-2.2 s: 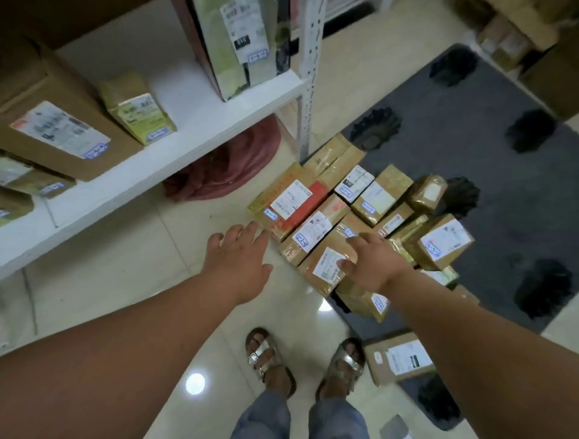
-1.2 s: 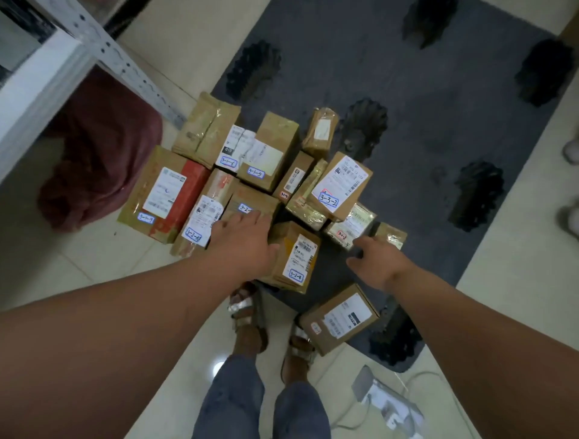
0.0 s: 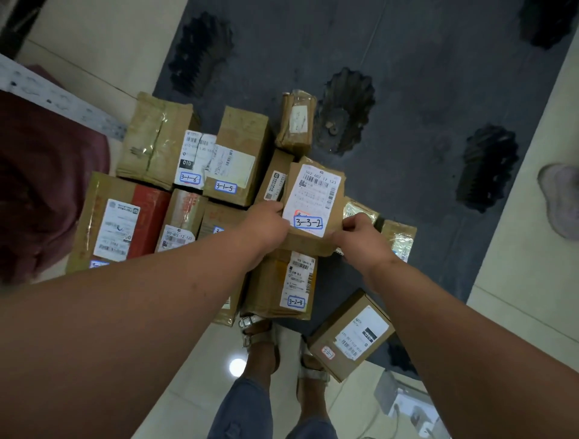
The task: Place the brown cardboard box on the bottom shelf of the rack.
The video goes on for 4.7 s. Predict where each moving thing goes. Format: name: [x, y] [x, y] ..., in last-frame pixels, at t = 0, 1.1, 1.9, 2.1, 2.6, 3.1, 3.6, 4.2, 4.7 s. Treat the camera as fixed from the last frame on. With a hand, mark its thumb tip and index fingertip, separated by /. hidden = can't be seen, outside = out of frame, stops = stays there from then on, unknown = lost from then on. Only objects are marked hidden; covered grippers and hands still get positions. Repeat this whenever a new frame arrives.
brown cardboard box labeled 3-3-2: [312, 206] [99, 366] hidden hidden hidden hidden hidden hidden hidden
left hand: [287, 219]/[286, 206] outside/[9, 423] unknown
right hand: [327, 232]/[337, 225] outside/[134, 329] unknown

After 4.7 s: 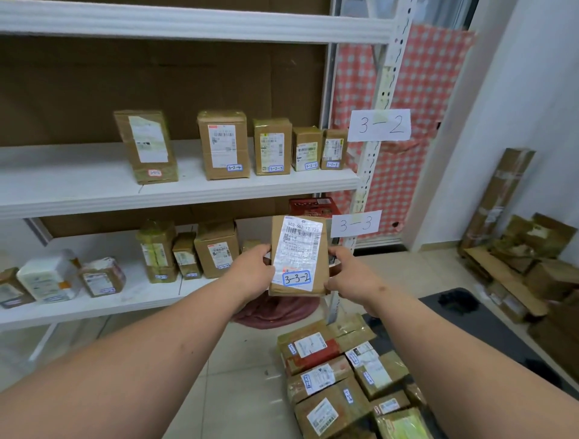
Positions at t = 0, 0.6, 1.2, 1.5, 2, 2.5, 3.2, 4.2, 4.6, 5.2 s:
brown cardboard box labeled 3-3-2: [299, 255] [295, 272] [304, 296] [307, 307] [305, 312] [289, 316] [271, 296] [280, 264] [278, 257] [275, 254]
left hand: [271, 264]/[276, 246] [275, 271]/[264, 242] [285, 279]/[282, 258] [291, 285]/[289, 272] [292, 285]/[291, 266] [269, 275]/[270, 273] [250, 261]/[251, 256] [269, 262]/[274, 252] [270, 258]/[273, 249] [267, 258]/[269, 243]
right hand: [327, 285]/[323, 249] [319, 284]/[321, 263] [327, 294]/[325, 250] [332, 294]/[328, 265] [333, 292]/[323, 266] [302, 283]/[300, 270] [277, 261]/[274, 260] [290, 258]/[286, 251] [285, 257]/[283, 249] [287, 259]/[282, 248]

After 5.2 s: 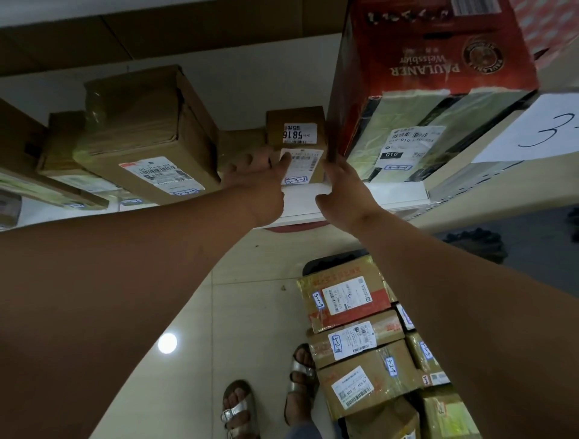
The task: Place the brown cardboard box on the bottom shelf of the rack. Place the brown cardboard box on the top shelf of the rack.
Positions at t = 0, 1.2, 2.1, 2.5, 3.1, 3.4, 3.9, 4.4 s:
brown cardboard box labeled 3-3-2: [298, 148] [301, 162] stops
left hand: [278, 190]/[283, 147] outside/[356, 384] outside outside outside outside outside outside
right hand: [326, 201]/[315, 161] outside outside outside outside outside outside outside

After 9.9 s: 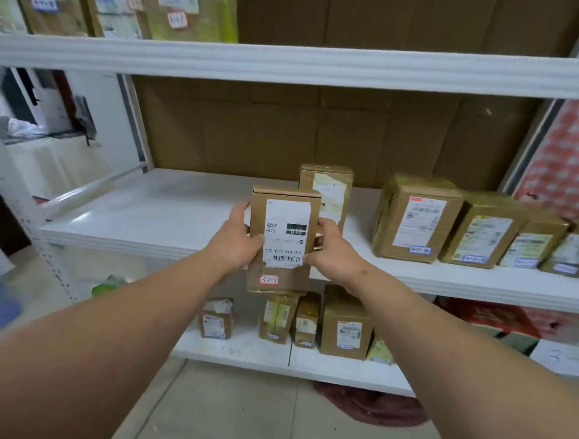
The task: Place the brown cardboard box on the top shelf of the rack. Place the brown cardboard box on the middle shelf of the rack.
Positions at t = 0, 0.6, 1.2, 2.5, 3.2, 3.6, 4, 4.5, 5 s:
flat brown cardboard box with red 3-2-7 sticker: [283, 241] [260, 205] [259, 200] [257, 198] [257, 198] [257, 198] [257, 198] [257, 198] hidden
left hand: [264, 235]/[252, 202] [244, 189]/[231, 160] [238, 168]/[241, 153] [237, 190]/[240, 154] [267, 206]/[268, 171] [342, 263]/[341, 225] [407, 354]/[412, 308] outside outside
right hand: [304, 259]/[312, 222] [279, 209]/[282, 181] [268, 183]/[270, 162] [270, 193]/[268, 160] [293, 210]/[293, 179] [367, 270]/[373, 239] [460, 398]/[474, 359] outside outside

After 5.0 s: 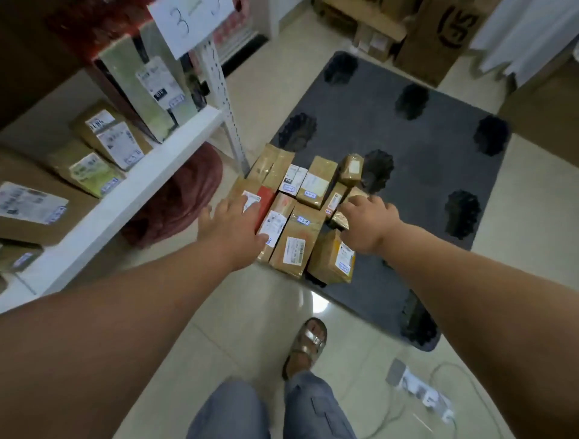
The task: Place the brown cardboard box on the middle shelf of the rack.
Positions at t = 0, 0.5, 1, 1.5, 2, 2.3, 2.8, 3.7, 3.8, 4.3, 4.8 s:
brown cardboard box with yellow tape labeled 3-2-8: [334, 258] [334, 258] [334, 258] [336, 257] [344, 253] [349, 236] [353, 166] [240, 116] [192, 118] outside hidden
left hand: [267, 229]/[257, 198] [314, 242]/[311, 223] [332, 262]/[328, 250] [331, 263]/[326, 254] [339, 250]/[333, 245] [345, 230]/[338, 227] [358, 179]/[351, 161] [211, 150]/[183, 85] [141, 165]/[86, 80] unknown
right hand: [343, 231]/[339, 209] [359, 254]/[359, 237] [361, 278]/[363, 272] [344, 276]/[346, 275] [358, 263]/[362, 266] [368, 244]/[375, 245] [382, 188]/[381, 158] [310, 179]/[294, 79] [274, 194]/[249, 77] unknown

